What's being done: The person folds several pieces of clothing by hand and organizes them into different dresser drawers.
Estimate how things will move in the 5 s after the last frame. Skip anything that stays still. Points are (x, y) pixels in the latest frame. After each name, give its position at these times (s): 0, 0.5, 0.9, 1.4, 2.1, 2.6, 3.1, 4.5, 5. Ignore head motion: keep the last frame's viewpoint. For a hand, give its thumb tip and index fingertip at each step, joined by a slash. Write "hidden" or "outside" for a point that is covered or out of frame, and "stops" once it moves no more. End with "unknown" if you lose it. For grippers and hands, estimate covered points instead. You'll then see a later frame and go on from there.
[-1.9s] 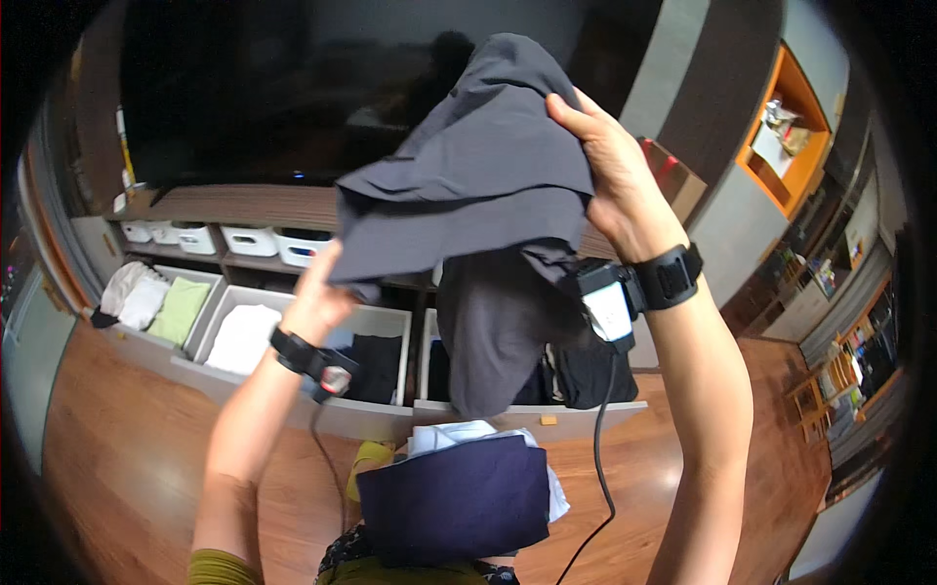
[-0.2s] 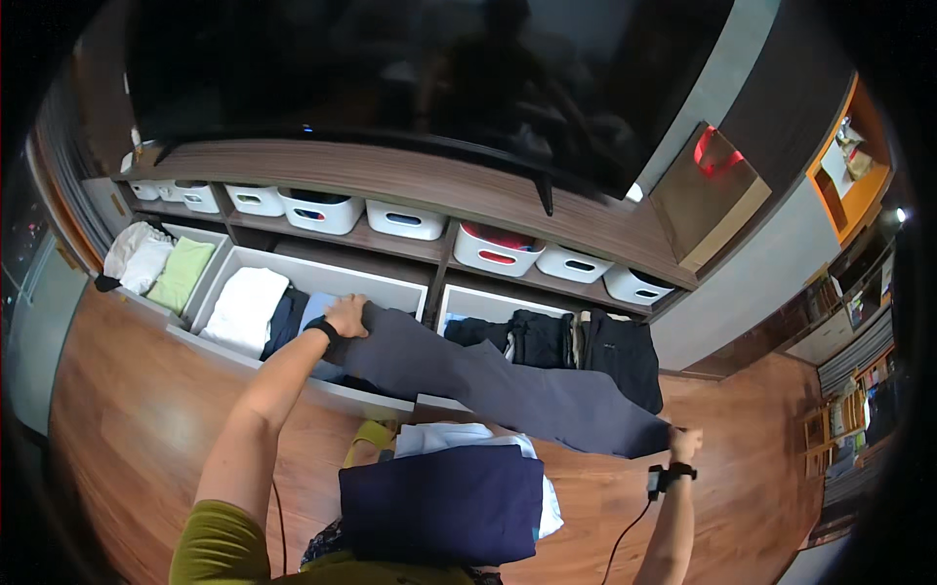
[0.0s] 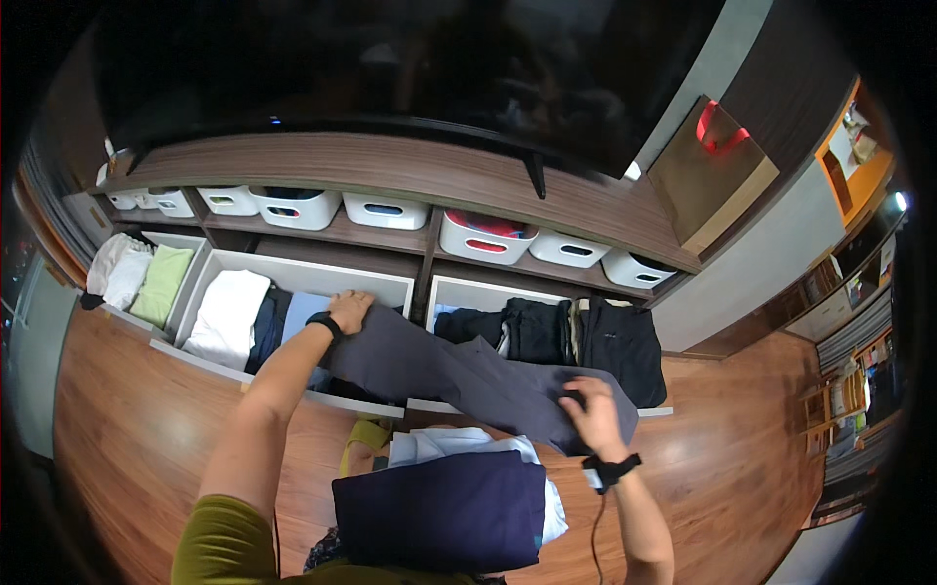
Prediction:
dark gray pants: (476, 380) (440, 374) (451, 367) (394, 349) (391, 397) (390, 402) (512, 400) (487, 358) (456, 360)
left hand: (359, 319)/(373, 291) (342, 336)/(366, 302) (340, 344)/(357, 317) (219, 330)/(223, 314) (380, 379)/(393, 351) (385, 402)/(393, 378) (399, 388)/(384, 375) (231, 354)/(236, 354) (173, 337)/(177, 341)
right hand: (566, 400)/(571, 384) (468, 368)/(505, 342) (486, 352)/(495, 340) (482, 422)/(481, 397) (492, 435)/(497, 418) (474, 461)/(472, 449) (631, 391)/(637, 381) (645, 349)/(644, 348) (611, 366)/(612, 368)

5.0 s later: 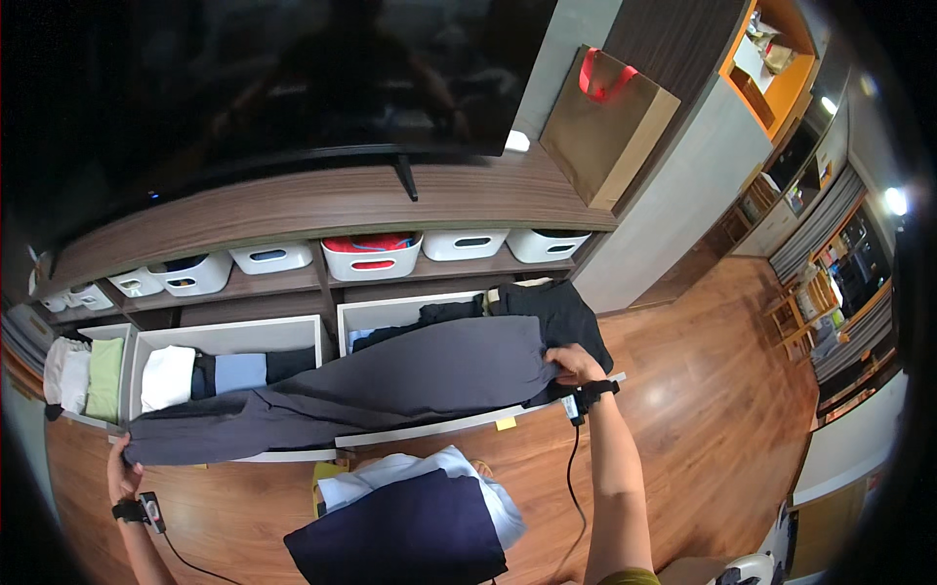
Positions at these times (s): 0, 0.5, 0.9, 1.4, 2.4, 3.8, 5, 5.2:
dark gray pants: (373, 388) (337, 399) (316, 408) (316, 397) (369, 388) (360, 407) (410, 506) (434, 510)
left hand: (124, 430)/(128, 432) (137, 439)/(139, 439) (143, 453)/(145, 446) (142, 454)/(140, 443) (213, 443)/(202, 416) (249, 434)/(241, 419) (373, 566)/(338, 539) (381, 569)/(379, 552)
right hand: (544, 349)/(548, 348) (477, 354)/(503, 333) (471, 377)/(480, 332) (503, 308)/(502, 292) (415, 389)/(416, 379) (409, 457)/(430, 450) (473, 535)/(488, 529) (498, 565)/(511, 537)

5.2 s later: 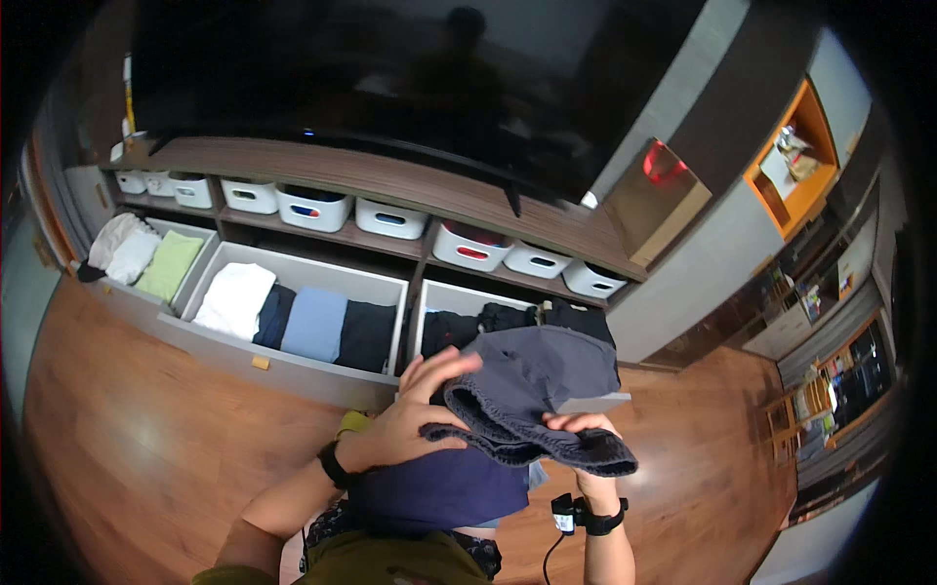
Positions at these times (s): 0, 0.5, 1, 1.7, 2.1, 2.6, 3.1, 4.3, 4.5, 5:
dark gray pants: (524, 388) (556, 397) (564, 408) (532, 451) (699, 287) (681, 351) (732, 416) (696, 446) (706, 444) (699, 406)
left hand: (461, 444)/(465, 427) (522, 450)/(553, 432) (510, 462)/(534, 436) (428, 470)/(447, 450) (547, 345)/(549, 312) (735, 257)/(732, 270) (759, 331)/(759, 323) (731, 373)/(718, 354) (721, 386)/(723, 362) (714, 328)/(716, 315)
right hand: (555, 445)/(569, 420) (545, 531)/(586, 509) (606, 509)/(615, 507) outside/(621, 561) (850, 291)/(838, 250) (717, 449)/(718, 405) (796, 444)/(803, 430) (775, 449)/(788, 426) (780, 443)/(784, 427) (773, 430)/(784, 419)

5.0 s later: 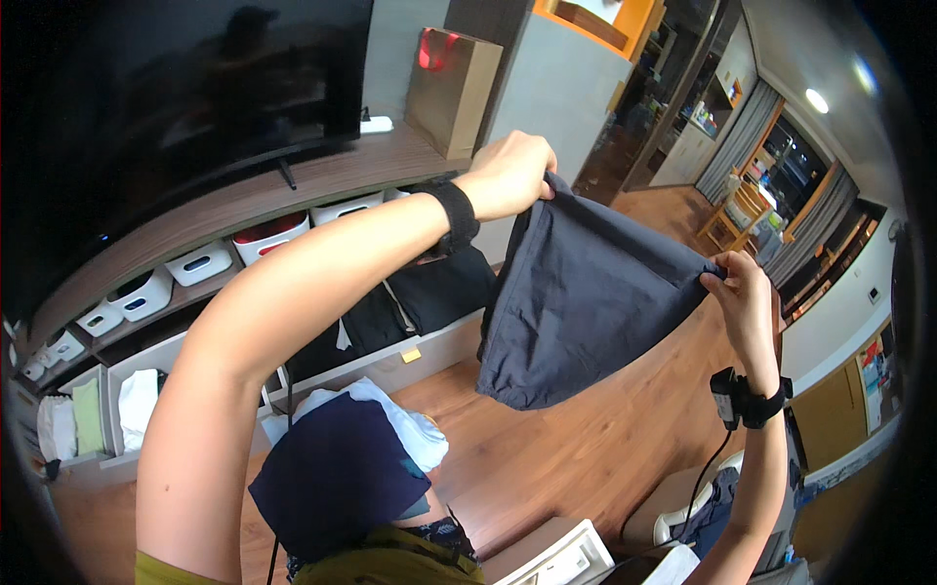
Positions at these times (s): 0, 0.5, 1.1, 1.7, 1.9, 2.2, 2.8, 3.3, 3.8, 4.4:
dark gray pants: (578, 292) (585, 167) (418, 338) (444, 308) (442, 320) (441, 320) (436, 321) (433, 279) (357, 261) (330, 327)
left hand: (546, 190)/(544, 173) (534, 44)/(538, 44) (318, 376)/(323, 368) (405, 242)/(404, 247) (410, 289)/(402, 280) (393, 332)/(397, 309) (390, 311)/(370, 298) (434, 246)/(443, 254) (296, 294)/(328, 328) (290, 316)/(293, 308)
right hand: (706, 279)/(714, 258) (703, 122)/(710, 117) (452, 435)/(446, 428) (506, 289)/(508, 295) (499, 303)/(504, 308) (506, 306)/(504, 308) (493, 316)/(504, 306) (426, 297)/(452, 252) (390, 238)/(377, 242) (355, 331)/(353, 338)

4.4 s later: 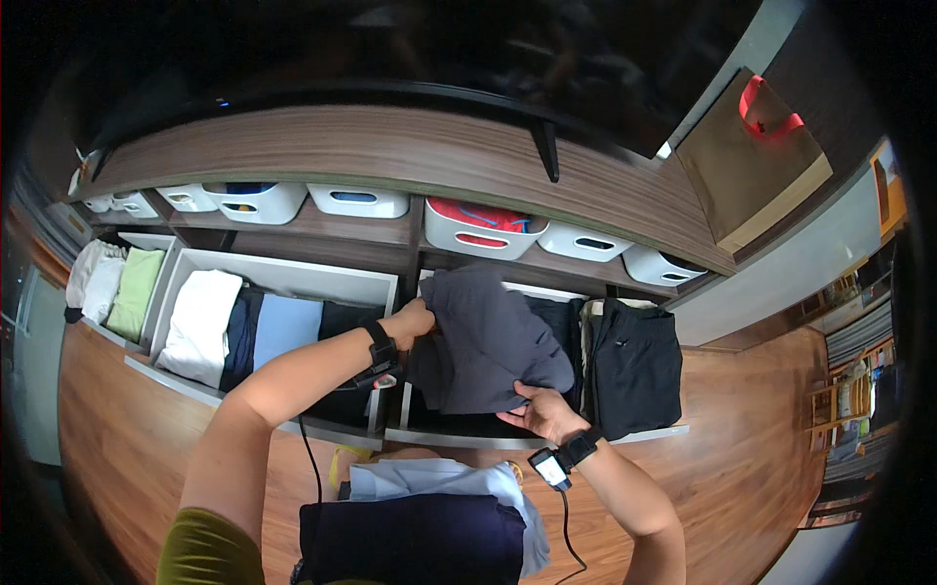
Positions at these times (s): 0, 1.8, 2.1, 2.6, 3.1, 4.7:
dark gray pants: (483, 344) (465, 366) stops
stack of folded black and beige pants: (635, 366) (635, 366) (635, 366) (635, 366) (636, 348) (686, 334)
left hand: (446, 314)/(452, 300) (396, 507)/(411, 476) (388, 539)/(405, 494) (421, 546)/(440, 508) (541, 362)/(534, 364) (674, 321)/(658, 307)
right hand: (516, 375)/(506, 375) (539, 488)/(534, 469) (509, 560)/(521, 541) (557, 388)/(612, 337) (622, 376)/(628, 329) (698, 418)/(638, 429)

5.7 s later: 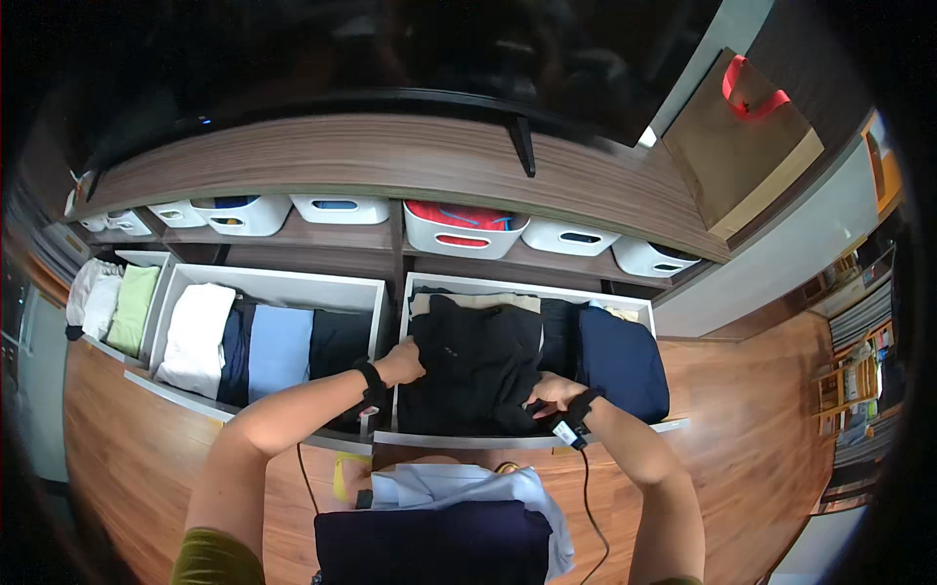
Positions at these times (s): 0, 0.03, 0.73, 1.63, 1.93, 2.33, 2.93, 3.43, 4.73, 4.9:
stack of folded black and beige pants: (471, 361) (476, 362) (497, 355) (526, 332) (526, 332) (526, 332) hidden hidden hidden hidden
folded navy shorts: (622, 363) (622, 363) (622, 363) (634, 360) (644, 360) (690, 341) (494, 349) (489, 363) (461, 347) (461, 347)
left hand: (426, 372)/(413, 336) (429, 372)/(415, 333) (426, 402)/(453, 352) (515, 327)/(534, 332) (542, 352)/(558, 339) (584, 386)/(565, 342) (449, 336)/(430, 304) (434, 404)/(479, 345) (600, 357)/(584, 362) (614, 368)/(593, 370)
right hand: (521, 396)/(522, 390) (524, 397)/(527, 388) (518, 363)/(500, 311) (624, 375)/(627, 354) (639, 371)/(639, 356) (722, 358)/(715, 336) (561, 356)/(566, 334) (524, 419)/(503, 362) (614, 402)/(611, 373) (611, 412)/(608, 380)

